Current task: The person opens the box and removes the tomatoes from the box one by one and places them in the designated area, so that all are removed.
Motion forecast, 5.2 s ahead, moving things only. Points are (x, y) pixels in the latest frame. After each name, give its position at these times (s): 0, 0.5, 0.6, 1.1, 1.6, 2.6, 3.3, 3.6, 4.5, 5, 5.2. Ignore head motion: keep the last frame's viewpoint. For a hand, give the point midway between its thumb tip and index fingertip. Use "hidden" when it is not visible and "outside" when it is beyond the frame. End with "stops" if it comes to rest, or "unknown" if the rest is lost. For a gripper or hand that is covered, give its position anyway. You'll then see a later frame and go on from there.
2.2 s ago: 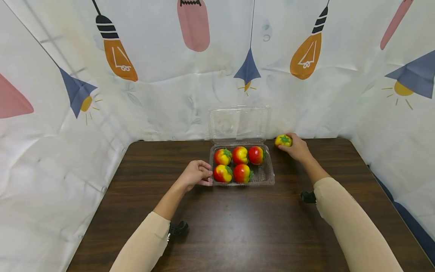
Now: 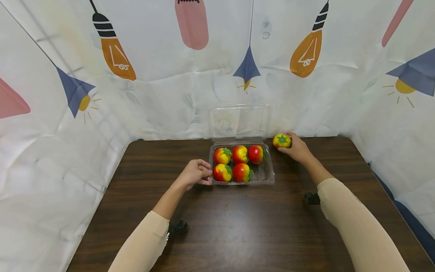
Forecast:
red and yellow tomato: (256, 154) (256, 154) (256, 154) (256, 154) (256, 154) (256, 154) (257, 153) (258, 152) (263, 153) (269, 151) (274, 149)
right hand: (279, 140) (281, 141) (280, 141) (272, 144) (259, 150) (248, 156) (249, 156) (249, 155) (254, 155) (261, 152) (265, 150)

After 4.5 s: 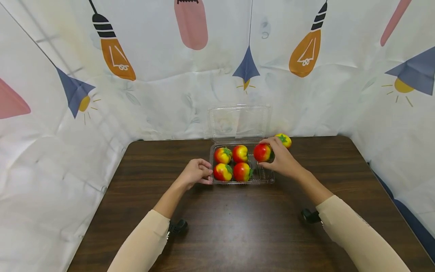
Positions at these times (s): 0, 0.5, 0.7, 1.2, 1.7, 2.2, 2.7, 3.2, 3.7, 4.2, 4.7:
red and yellow tomato: (263, 153) (269, 150) (273, 149) (286, 144) (297, 137) (301, 133) (307, 132) (307, 136) (306, 140) stops
right hand: (254, 154) (261, 151) (265, 149) (280, 144) (291, 137) (294, 132) (301, 130) (303, 135) (303, 140) stops

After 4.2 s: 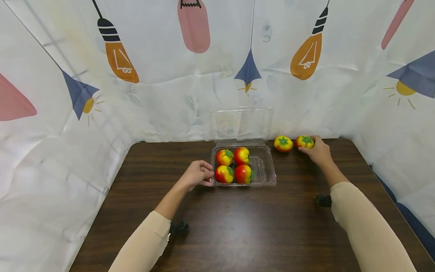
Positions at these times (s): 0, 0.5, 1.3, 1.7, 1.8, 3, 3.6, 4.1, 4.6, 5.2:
right hand: (302, 142) (302, 142) (302, 143) (302, 142) (303, 143) (299, 147) (276, 157) (256, 166) (243, 172) (236, 172)

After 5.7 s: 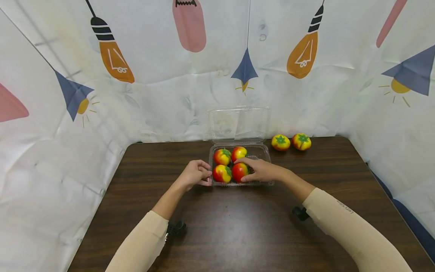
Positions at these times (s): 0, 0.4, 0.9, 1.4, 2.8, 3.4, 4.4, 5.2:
red and yellow tomato: (241, 173) (241, 173) (245, 171) (252, 170) (277, 155) (293, 146) (322, 134) (325, 140)
right hand: (231, 172) (232, 173) (236, 172) (242, 173) (270, 157) (287, 146) (318, 132) (322, 138)

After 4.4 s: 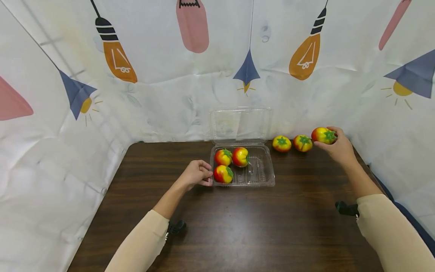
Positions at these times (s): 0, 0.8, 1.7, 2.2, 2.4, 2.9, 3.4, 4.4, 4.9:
right hand: (319, 133) (323, 139) (323, 142) (322, 141) (321, 141) (322, 141) (322, 140) (326, 139) (326, 140)

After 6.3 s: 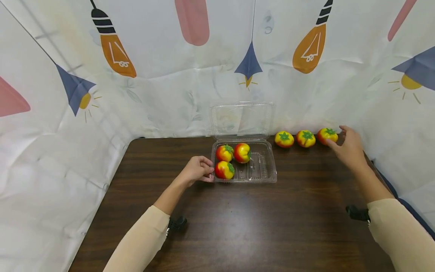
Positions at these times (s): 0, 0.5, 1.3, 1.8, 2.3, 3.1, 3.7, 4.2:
right hand: (331, 132) (305, 138) (269, 148) (253, 153) (241, 156) (234, 156) (235, 155) (237, 152)

